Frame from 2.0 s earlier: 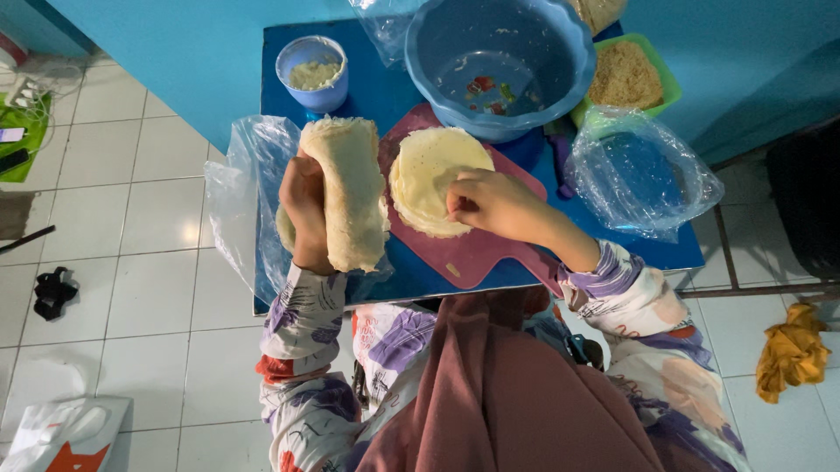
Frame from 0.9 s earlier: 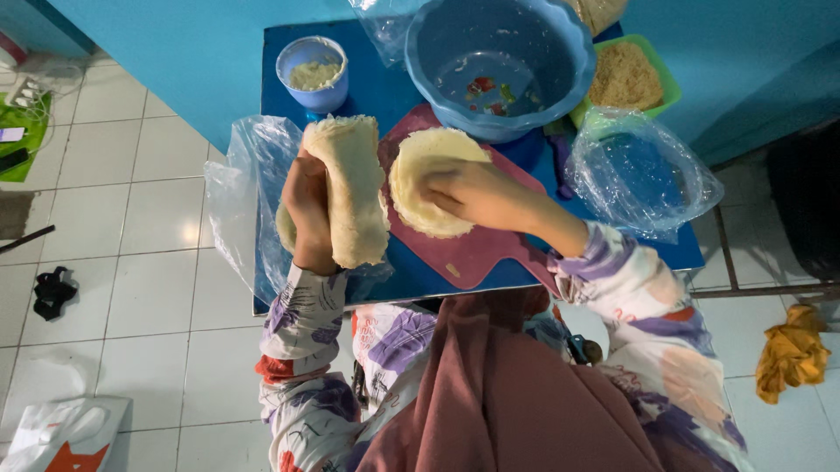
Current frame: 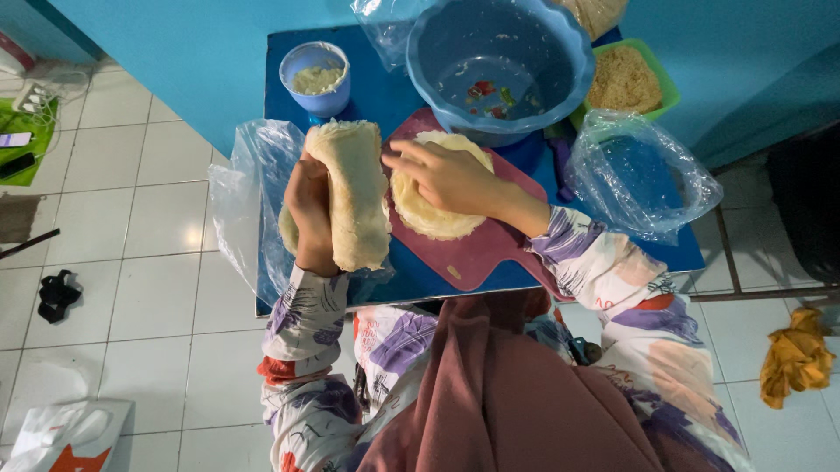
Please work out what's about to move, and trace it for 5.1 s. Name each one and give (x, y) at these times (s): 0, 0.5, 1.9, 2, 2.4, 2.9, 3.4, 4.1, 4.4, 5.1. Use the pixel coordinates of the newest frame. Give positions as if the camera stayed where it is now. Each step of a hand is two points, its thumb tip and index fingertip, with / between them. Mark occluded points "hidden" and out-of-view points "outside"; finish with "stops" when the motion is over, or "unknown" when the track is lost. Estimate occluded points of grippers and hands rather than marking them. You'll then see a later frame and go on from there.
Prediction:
stack of thin pastry wrappers: (356, 194) (355, 193) (425, 157) (427, 159) (408, 158) (396, 150) (396, 151) (395, 147) (395, 151) (401, 148)
left hand: (311, 154)/(346, 129) (313, 154)/(348, 130) (379, 177)/(408, 135) (363, 173)/(410, 131) (401, 174)/(410, 135) (396, 167)/(401, 138) (413, 176)/(412, 148) (429, 188)/(425, 152) (403, 162)/(399, 140) (418, 195)/(417, 159)
right hand: (417, 182)/(387, 159) (412, 205)/(400, 165) (446, 127)/(439, 96) (438, 132)/(429, 98) (425, 160)/(416, 144) (428, 153)/(433, 147) (408, 185)/(422, 147) (419, 146)/(419, 120) (424, 148)/(422, 139) (438, 131)/(435, 143)

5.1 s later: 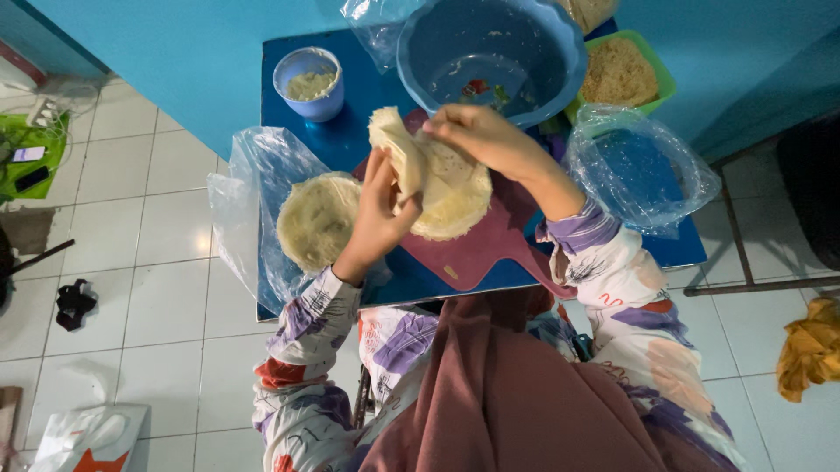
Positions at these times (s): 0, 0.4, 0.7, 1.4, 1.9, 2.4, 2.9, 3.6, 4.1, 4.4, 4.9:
stack of thin pastry wrappers: (398, 149) (394, 144) (390, 154) (384, 183) (387, 215) (379, 221) (332, 179) (340, 178) (343, 180) (339, 180) (320, 174)
thin round pastry wrapper: (442, 160) (426, 150) (432, 148) (446, 163) (464, 167) (481, 164) (522, 150) (441, 181) (432, 185) (431, 185) (391, 161)
left hand: (416, 196)/(414, 160) (392, 160)/(394, 139) (374, 158)/(378, 146) (355, 156)/(365, 131) (364, 169)/(389, 148) (367, 177)/(389, 157) (293, 150)/(319, 123) (301, 153)/(316, 121) (304, 153)/(315, 120) (301, 151)/(319, 122) (278, 155)/(306, 129)
right hand: (433, 131)/(432, 143) (436, 119)/(429, 105) (457, 103)/(446, 88) (465, 92)/(459, 80) (479, 91)/(473, 74) (496, 86)/(487, 74) (526, 93)/(515, 93) (431, 131)/(418, 128) (466, 169)/(448, 160) (447, 176)/(424, 157) (403, 138)/(376, 106)

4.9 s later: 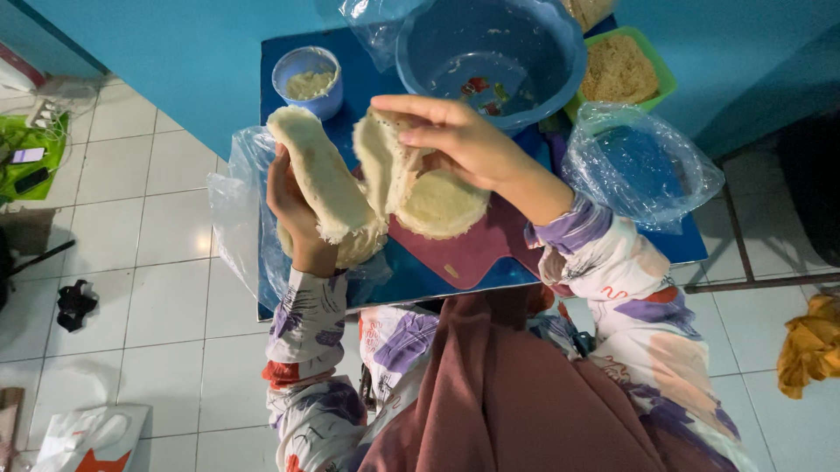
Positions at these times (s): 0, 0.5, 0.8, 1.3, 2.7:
thin round pastry wrapper: (391, 160) (413, 165) (433, 183) stops
left hand: (278, 155)/(305, 129) (282, 151)/(310, 132) (284, 154)/(314, 137) (285, 154)/(311, 132) (290, 149)/(321, 134)
right hand: (403, 137)/(376, 105) (437, 149)/(418, 113) (476, 178)/(453, 143) (472, 186)/(470, 162) (451, 168)/(442, 145)

